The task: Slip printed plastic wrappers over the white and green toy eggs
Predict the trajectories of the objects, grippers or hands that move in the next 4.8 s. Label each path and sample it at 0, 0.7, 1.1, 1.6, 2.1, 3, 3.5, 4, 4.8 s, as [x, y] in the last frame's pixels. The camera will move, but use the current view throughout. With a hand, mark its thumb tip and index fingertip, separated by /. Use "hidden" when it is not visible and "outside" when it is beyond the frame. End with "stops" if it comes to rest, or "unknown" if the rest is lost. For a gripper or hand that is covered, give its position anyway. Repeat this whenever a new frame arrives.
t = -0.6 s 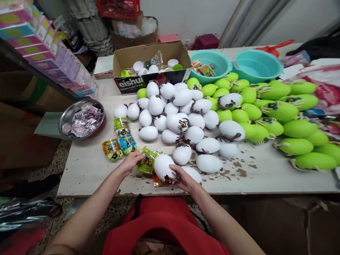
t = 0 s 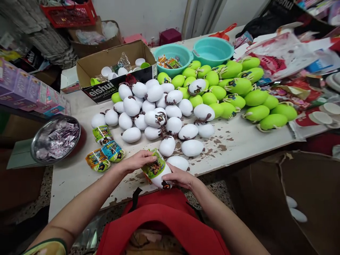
green printed wrapper: [154, 165] [154, 176] [143, 169] [128, 151] stops
white toy egg: [161, 176] [153, 191] [144, 175] [132, 153] stops
orange printed wrapper: [125, 168] [125, 168] [136, 167] [143, 167] [142, 168] [176, 147] [172, 150] [180, 145] [186, 151]
green toy egg: [227, 110] [227, 110] [227, 110] [227, 110] [227, 110] [227, 110] [227, 110] [229, 120] [191, 162]
left hand: [157, 158]/[158, 162] [147, 186]/[154, 170] [136, 177]/[141, 169] [138, 162]/[137, 168] [138, 168]/[138, 173] [175, 140]/[175, 139] [172, 146]/[170, 143] [180, 140]/[179, 138] [189, 137]/[184, 132]
right hand: [165, 178]/[157, 165] [156, 184]/[152, 172] [149, 167]/[145, 165] [148, 167]/[151, 165] [146, 169]/[148, 169] [197, 148]/[196, 153] [243, 108]/[248, 105] [232, 115]/[238, 114] [200, 161]/[189, 150]

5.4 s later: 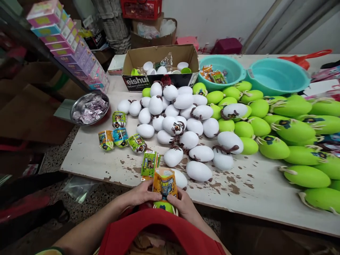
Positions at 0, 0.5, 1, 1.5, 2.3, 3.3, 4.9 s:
orange printed wrapper: [165, 184] [143, 173] [137, 181] [121, 152] [118, 158] stops
green toy egg: [165, 199] [144, 187] [137, 192] [125, 155] [115, 157] stops
green printed wrapper: [150, 164] [150, 164] [150, 164] [150, 164] [145, 163] [133, 149] [120, 143]
white toy egg: [146, 130] [146, 130] [146, 130] [146, 130] [146, 130] [146, 130] [127, 156]
left hand: [161, 196]/[166, 183] [137, 177]/[144, 172] [129, 188]/[141, 179] [121, 154]/[120, 154] [142, 160]/[141, 163] [126, 144]/[125, 148] [123, 138]/[124, 142]
right hand: [168, 197]/[164, 185] [140, 187]/[142, 172] [136, 191]/[138, 182] [145, 173]/[148, 172] [146, 170]/[150, 167] [136, 151]/[137, 154] [122, 161]/[129, 144]

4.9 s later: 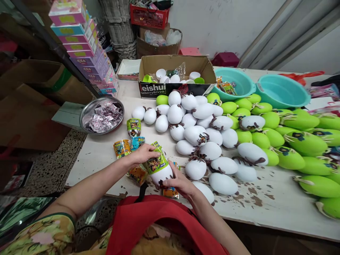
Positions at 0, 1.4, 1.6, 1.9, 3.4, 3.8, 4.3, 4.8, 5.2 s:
green printed wrapper: [155, 159] [148, 127] [150, 130] stops
white toy egg: [161, 173] [148, 131] [150, 134] stops
blue printed wrapper: [171, 186] [171, 186] [171, 186] [174, 174] outside outside outside outside [330, 215]
green toy egg: [330, 210] [330, 210] [330, 210] [330, 210] [330, 210] [289, 208] [248, 199] [244, 210] [228, 203]
left hand: [164, 154]/[160, 158] [153, 130]/[141, 122] [160, 138]/[152, 131] [170, 175]/[163, 174] [296, 189]/[280, 185] [292, 188]/[271, 179] [298, 195]/[285, 192] [306, 207]/[291, 205] [283, 196]/[267, 180]
right hand: [166, 183]/[162, 159] [187, 163]/[186, 161] [176, 177]/[176, 176] [176, 179]/[176, 178] outside [326, 213]/outside [284, 218]/[288, 201] [311, 240]/[273, 202] [291, 233]/[255, 196]

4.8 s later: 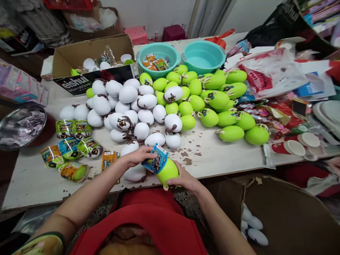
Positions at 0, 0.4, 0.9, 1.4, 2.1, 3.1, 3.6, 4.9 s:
blue printed wrapper: [156, 159] [132, 160] [106, 173] [101, 170] [86, 186] [58, 99] [64, 103] [64, 103]
green toy egg: [167, 172] [145, 172] [122, 181] [111, 182] [97, 189] [57, 101] hidden [60, 106]
orange printed wrapper: [109, 161] [109, 161] [109, 161] [109, 161] [109, 161] [109, 161] [109, 161] [97, 166]
left hand: [160, 158]/[163, 158] [131, 156]/[133, 146] [105, 163]/[110, 152] [85, 182]/[100, 170] [61, 201]/[84, 182] [54, 103]/[42, 98] [56, 106]/[53, 105] [80, 163]/[86, 164]
right hand: [167, 181]/[167, 160] [136, 182]/[138, 161] [102, 195]/[113, 166] [87, 190]/[101, 170] [70, 198]/[79, 187] unknown

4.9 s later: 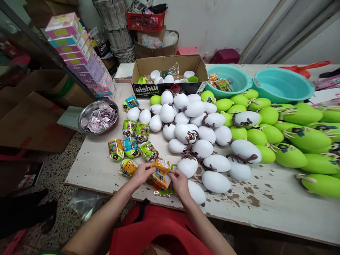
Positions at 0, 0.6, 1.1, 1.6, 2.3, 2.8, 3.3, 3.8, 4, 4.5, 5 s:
orange printed wrapper: [161, 174] [163, 166] [184, 171] [203, 171] [200, 188] [181, 188] [167, 202] [127, 180] [99, 170] [104, 163] [104, 163]
green toy egg: [321, 185] [321, 185] [329, 185] [279, 191] [197, 200] [180, 208] [167, 210] [129, 188] [103, 175] [108, 168] [108, 168]
green printed wrapper: [164, 191] [164, 191] [164, 191] [164, 191] [164, 191] [164, 191] [164, 191] [164, 191] [164, 191] [164, 191] [163, 177]
left hand: [155, 167]/[157, 169] [162, 160]/[162, 159] [184, 169]/[181, 165] [205, 171]/[203, 168] [211, 185]/[207, 185] [181, 204]/[183, 189] [161, 217]/[169, 203] [121, 188]/[126, 181] [101, 173]/[102, 173] [103, 167]/[96, 168] [161, 176]/[157, 172]
right hand: [167, 171]/[167, 174] [206, 173]/[206, 171] outside unknown

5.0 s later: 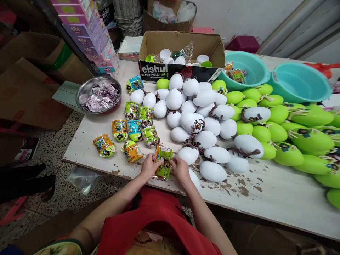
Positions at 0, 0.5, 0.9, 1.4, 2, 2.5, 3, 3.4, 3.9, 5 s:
green printed wrapper: [164, 163] [166, 167] [167, 169] [173, 173] [173, 177] [169, 185] [170, 151] [164, 128] [164, 132] [164, 132]
white toy egg: [194, 180] [194, 180] [194, 180] [182, 188] [169, 192] [163, 198] [167, 158] [163, 133] [164, 138] [164, 138]
orange printed wrapper: [158, 154] [158, 154] [158, 154] [158, 154] [158, 154] [158, 154] [158, 154] [158, 154] [164, 164] [265, 171]
left hand: [163, 161]/[159, 157] [165, 160]/[163, 162] [165, 160]/[168, 159] [177, 166]/[175, 171] [183, 171]/[181, 165] [171, 197]/[175, 183] [160, 162]/[157, 162] [156, 159]/[155, 162] [154, 160]/[155, 164] [232, 159]/[225, 156]
right hand: [169, 160]/[171, 164] [175, 163]/[177, 167] [176, 180]/[178, 176] [195, 189]/[185, 180] [185, 196]/[171, 179] [178, 202]/[171, 183] [176, 157]/[172, 154] [165, 127]/[164, 132] [168, 167]/[166, 166] [288, 151]/[290, 155]

